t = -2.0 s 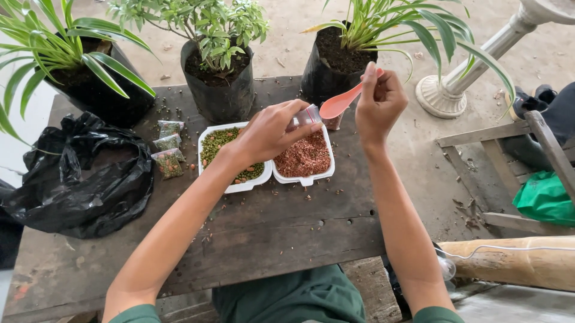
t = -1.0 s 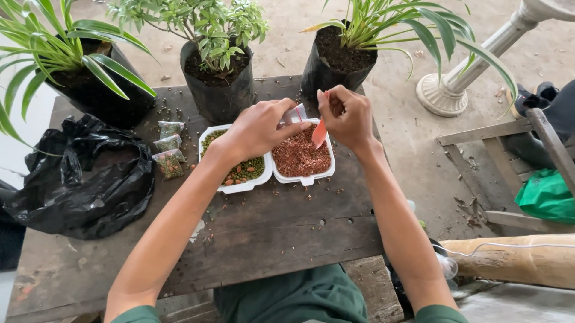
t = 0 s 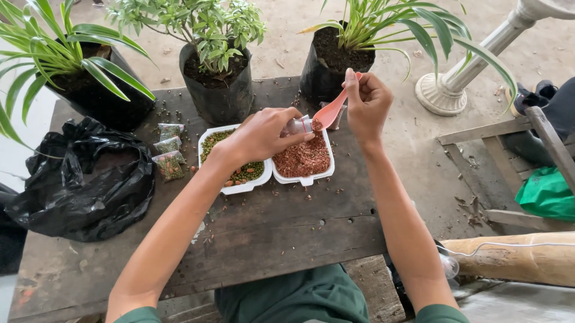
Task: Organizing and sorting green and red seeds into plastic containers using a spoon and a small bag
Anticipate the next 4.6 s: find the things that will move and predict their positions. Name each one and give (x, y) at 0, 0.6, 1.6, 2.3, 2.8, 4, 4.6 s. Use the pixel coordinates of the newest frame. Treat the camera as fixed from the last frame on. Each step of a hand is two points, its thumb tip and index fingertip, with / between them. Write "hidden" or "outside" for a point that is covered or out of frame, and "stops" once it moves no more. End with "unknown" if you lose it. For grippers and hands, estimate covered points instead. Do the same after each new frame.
orange plastic spoon: (335, 106) (333, 104) (366, 83) (331, 116) (328, 110) (330, 108) (324, 106)
small clear zip bag: (297, 127) (298, 126) (288, 109) (279, 102) (284, 106) (301, 129) (300, 117)
left hand: (309, 138)/(300, 122) (311, 137)/(303, 126) (274, 78)/(314, 89) (263, 73)/(306, 80) (279, 78)/(304, 89) (318, 144)/(310, 119) (315, 126)/(310, 114)
right hand: (352, 70)/(347, 86) (353, 70)/(345, 85) (406, 64)/(390, 67) (329, 83)/(332, 94) (327, 86)/(330, 93) (347, 72)/(343, 86) (338, 88)/(339, 93)

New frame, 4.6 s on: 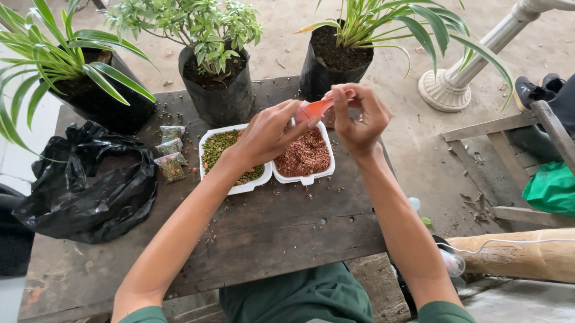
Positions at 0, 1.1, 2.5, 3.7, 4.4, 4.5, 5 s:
orange plastic spoon: (322, 105) (331, 140) (344, 105) (315, 112) (349, 88) (349, 87) (333, 99)
small clear zip bag: (298, 117) (271, 105) (298, 104) (304, 122) (300, 114) (297, 110) (290, 105)
left hand: (313, 124)/(309, 113) (253, 74)/(298, 80) (310, 109)/(311, 99) (319, 129)/(318, 113) (312, 121)/(309, 104) (310, 117)/(306, 100) (305, 111)/(301, 93)
right hand: (335, 87)/(336, 92) (324, 107)/(327, 120) (356, 69)/(350, 83) (323, 92)/(322, 97) (384, 64)/(371, 65) (388, 62)/(374, 65) (345, 71)/(346, 82)

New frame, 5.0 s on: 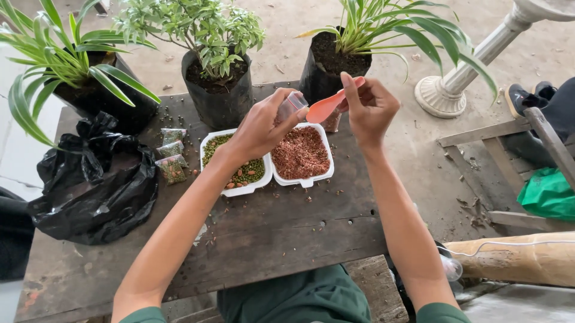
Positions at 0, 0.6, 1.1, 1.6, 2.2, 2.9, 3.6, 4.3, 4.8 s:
orange plastic spoon: (332, 102) (319, 123) (313, 125) (335, 108) (334, 107) (327, 98) (331, 116) (317, 128) (339, 112)
small clear zip bag: (290, 108) (290, 107) (290, 108) (293, 113) (300, 129) (296, 124) (295, 120) (295, 118) (297, 129)
left hand: (305, 114)/(300, 97) (304, 113)/(300, 96) (304, 114)/(301, 98) (308, 123)/(303, 102) (315, 141)/(310, 118) (312, 132)/(308, 117) (310, 129)/(306, 114) (309, 129)/(307, 112) (313, 142)/(309, 118)
right hand: (344, 76)/(345, 87) (312, 102)/(325, 106) (310, 102)/(318, 110) (343, 75)/(345, 91) (343, 74)/(344, 90) (352, 79)/(348, 79) (340, 80)/(341, 101) (316, 98)/(319, 112) (353, 77)/(348, 94)

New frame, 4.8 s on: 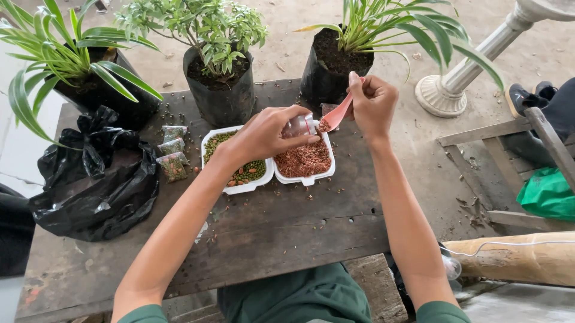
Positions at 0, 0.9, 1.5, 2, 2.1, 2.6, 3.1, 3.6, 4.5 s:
orange plastic spoon: (341, 109) (318, 119) (359, 88) (329, 106) (324, 112) (314, 120) (302, 123) (312, 126) (324, 106)
small clear zip bag: (298, 127) (302, 130) (294, 105) (270, 102) (268, 102) (285, 100) (280, 113) (289, 113) (298, 121)
left hand: (314, 139)/(311, 116) (315, 142)/(318, 118) (305, 110)/(310, 94) (252, 72)/(295, 68) (250, 72)/(297, 70) (290, 84)/(304, 102) (299, 117)/(284, 117) (303, 120)/(296, 112) (313, 139)/(309, 109)
right hand: (355, 75)/(350, 92) (327, 94)/(328, 106) (405, 65)/(385, 71) (343, 80)/(341, 90) (331, 84)/(334, 94) (317, 90)/(319, 101) (306, 97)/(306, 93) (311, 103)/(311, 107) (336, 79)/(336, 89)

